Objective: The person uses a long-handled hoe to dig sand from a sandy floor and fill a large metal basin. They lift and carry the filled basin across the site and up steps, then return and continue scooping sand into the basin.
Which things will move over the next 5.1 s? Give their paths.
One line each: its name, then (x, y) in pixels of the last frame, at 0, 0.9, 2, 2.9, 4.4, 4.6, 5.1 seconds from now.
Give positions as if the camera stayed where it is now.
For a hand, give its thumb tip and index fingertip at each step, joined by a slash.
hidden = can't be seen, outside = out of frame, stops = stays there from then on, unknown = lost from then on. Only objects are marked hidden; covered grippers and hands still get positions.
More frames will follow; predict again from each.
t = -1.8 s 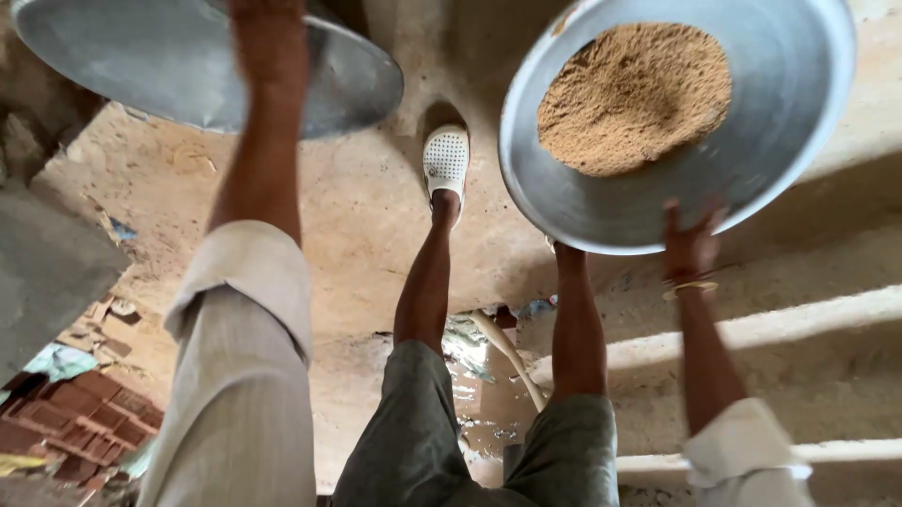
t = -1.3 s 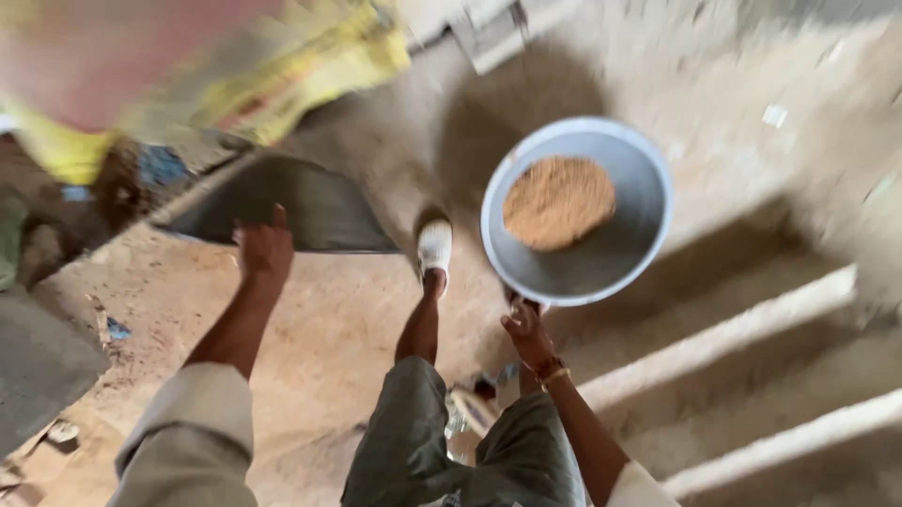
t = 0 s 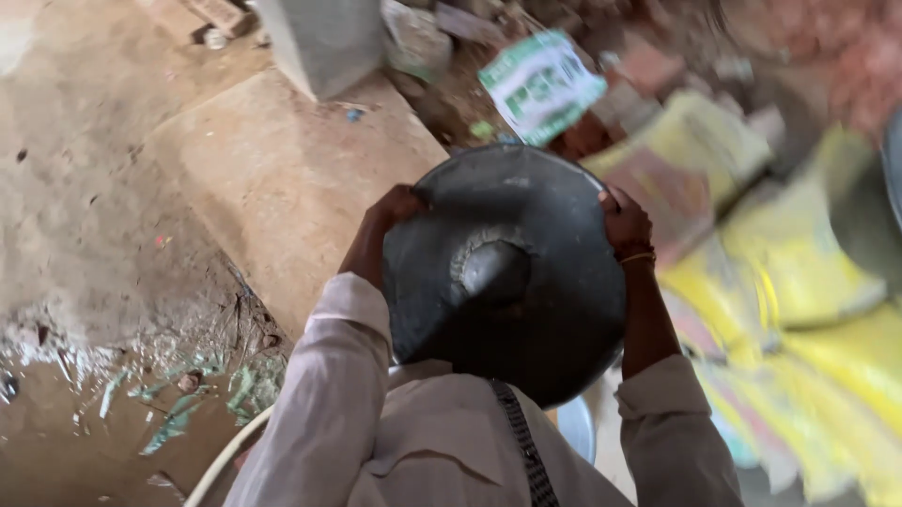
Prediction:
dark grey metal basin: (500, 275) (283, 180) (160, 40) outside outside outside outside
left hand: (428, 207)/(423, 207) (150, 190)/(149, 187) outside outside outside outside outside
right hand: (600, 191)/(607, 184) (236, 30)/(248, 23) outside outside outside outside outside

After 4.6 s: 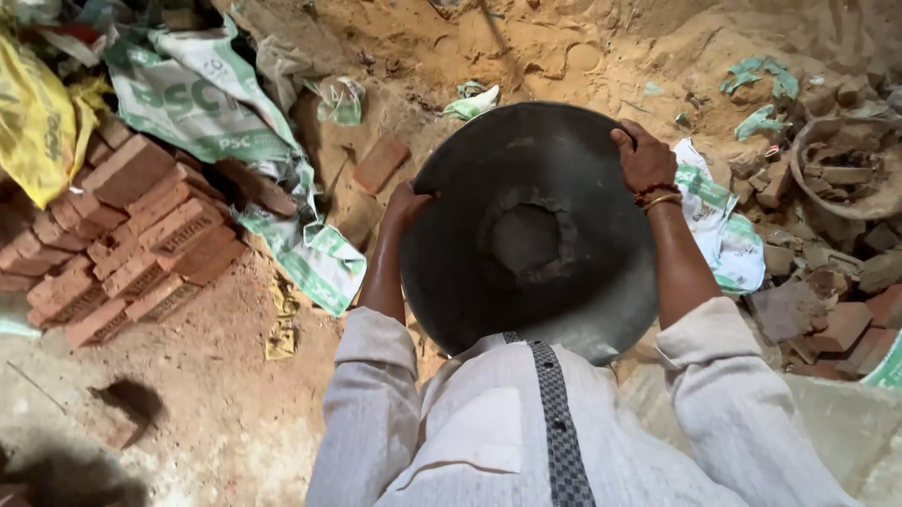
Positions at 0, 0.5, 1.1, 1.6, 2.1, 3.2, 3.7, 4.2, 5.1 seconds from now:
dark grey metal basin: (527, 235) (487, 184) (532, 127) (599, 50) (584, 43) (580, 75) (597, 41) stops
left hand: (438, 196)/(431, 188) (412, 119)/(403, 121) outside outside outside outside outside outside outside
right hand: (613, 130)/(623, 121) (566, 27)/(570, 24) outside outside outside (678, 2)/(687, 6) (645, 22)/(656, 24) outside outside

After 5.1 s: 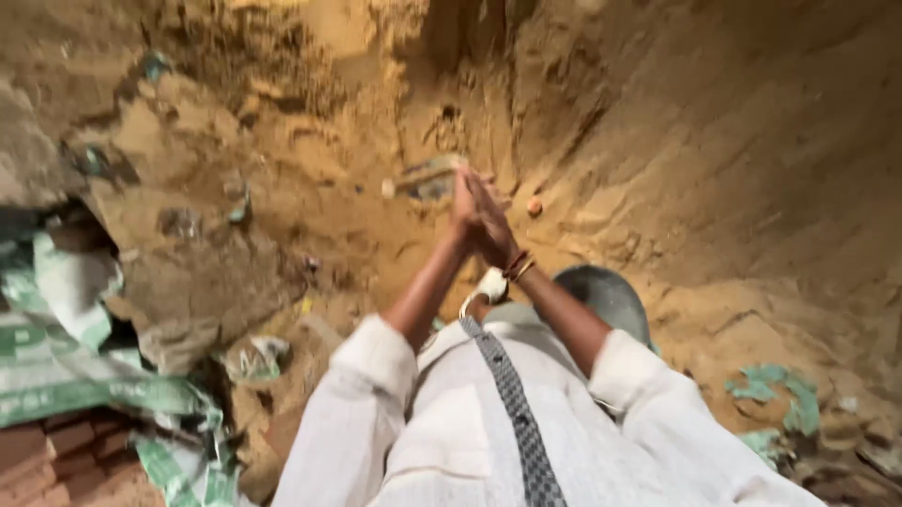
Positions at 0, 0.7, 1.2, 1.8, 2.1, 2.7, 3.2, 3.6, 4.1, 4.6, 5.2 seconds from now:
long wooden-handled hoe: (424, 177) (427, 163) (485, 130) (507, 154) (628, 93) (544, 148) (533, 148) (538, 149) (553, 248) (612, 239) (582, 195)
left hand: (457, 167)/(489, 176) (415, 172)/(415, 175) (515, 118)/(514, 120) (409, 140)/(408, 141) (499, 105)/(496, 91) (520, 176)/(519, 178) (538, 137)/(536, 146) (530, 100)/(521, 136) (605, 187)/(594, 195) (687, 223)/(676, 231) (568, 169)/(549, 185)
right hand: (489, 203)/(478, 174) (532, 207)/(532, 216) (552, 154)/(541, 164) (583, 107)/(561, 113) (644, 24)/(634, 39) (532, 131)/(535, 141) (530, 127)/(528, 135) (545, 114)/(546, 124) (569, 275)/(577, 278) (563, 300)/(567, 307) (547, 182)/(547, 188)

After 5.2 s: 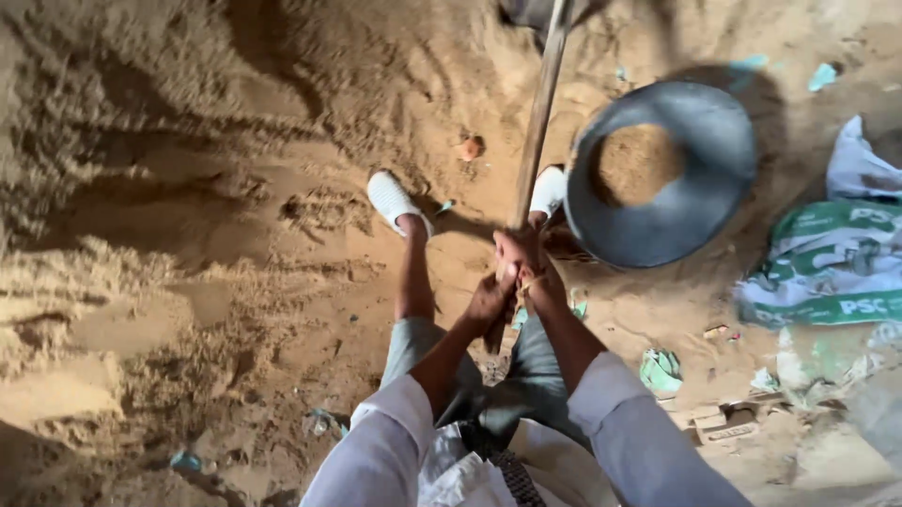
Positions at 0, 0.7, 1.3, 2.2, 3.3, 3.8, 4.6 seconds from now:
long wooden-handled hoe: (533, 155) (488, 215) (611, 293) (583, 166) (605, 279) (689, 289) (539, 238)
left hand: (512, 269)/(515, 288) (457, 270)/(494, 295) (596, 208)/(595, 223) (571, 282)/(562, 302) (585, 212)/(594, 223) (739, 230)/(719, 224) (557, 256)/(553, 252)
right hand: (497, 234)/(505, 242) (473, 252)/(482, 263) (663, 423)/(675, 394) (535, 231)/(535, 245) (633, 361)/(626, 338) (703, 422)/(709, 405) (528, 286)/(531, 269)

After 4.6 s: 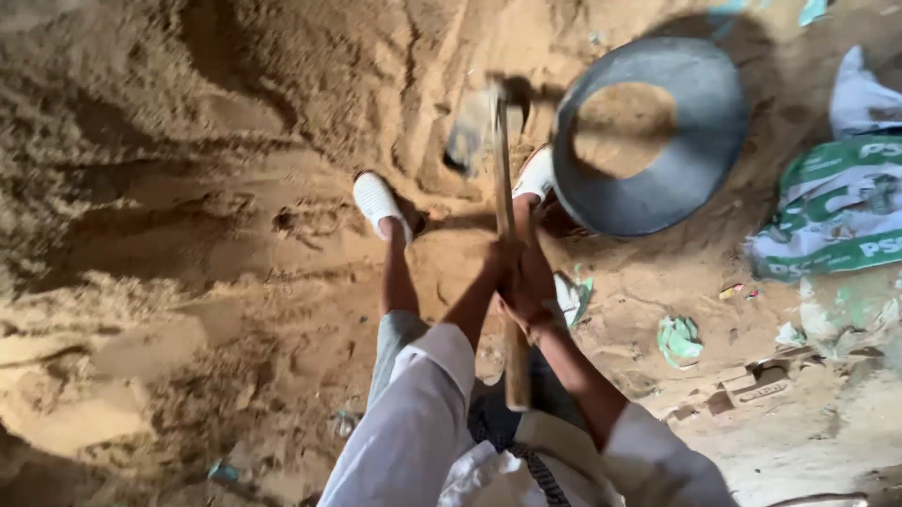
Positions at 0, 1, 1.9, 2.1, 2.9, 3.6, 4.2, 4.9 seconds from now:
long wooden-handled hoe: (506, 225) (586, 267) (403, 175) (419, 210) (481, 269) (642, 254) (403, 216) (390, 274)
left hand: (529, 241)/(524, 237) (570, 200)/(570, 214) (446, 190)/(447, 207) (471, 234)/(473, 248) (499, 260)/(504, 270) (624, 197)/(611, 208) (418, 274)/(427, 276) (353, 330)/(345, 340)
right hand: (497, 275)/(500, 258) (656, 404)/(659, 375) (505, 293)/(505, 263) (477, 289)/(477, 270) (532, 346)/(529, 318) (755, 383)/(743, 348) (483, 369)/(487, 342) (619, 425)/(621, 415)

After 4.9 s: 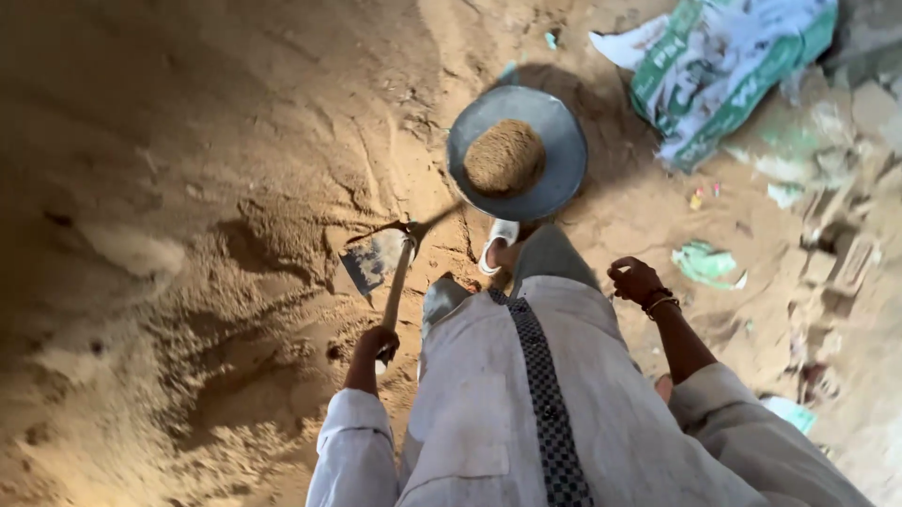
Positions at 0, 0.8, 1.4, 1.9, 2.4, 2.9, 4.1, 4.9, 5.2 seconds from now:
dark grey metal basin: (516, 154) (516, 154) (529, 145) (515, 164) (520, 160) (526, 160) (502, 90) (529, 122) (529, 122)
long wooden-handled hoe: (397, 289) (322, 322) (322, 322) (322, 322) (322, 322) (322, 322) (322, 322) (385, 278) (402, 267)
left hand: (397, 347)/(394, 354) (454, 158)/(441, 161) (490, 115)/(484, 111) (462, 119)/(449, 122) (480, 96)/(466, 116) (497, 105)/(486, 121) (486, 98)/(510, 106) (382, 320)/(379, 327) (394, 305)/(394, 310)
right hand: (607, 269)/(611, 268) (624, 187)/(622, 194) (594, 156)/(598, 158) (585, 142)/(585, 143) (586, 149)/(590, 146) (589, 164)/(592, 161) (541, 97)/(542, 90) (551, 271)/(545, 261) (519, 287)/(518, 280)

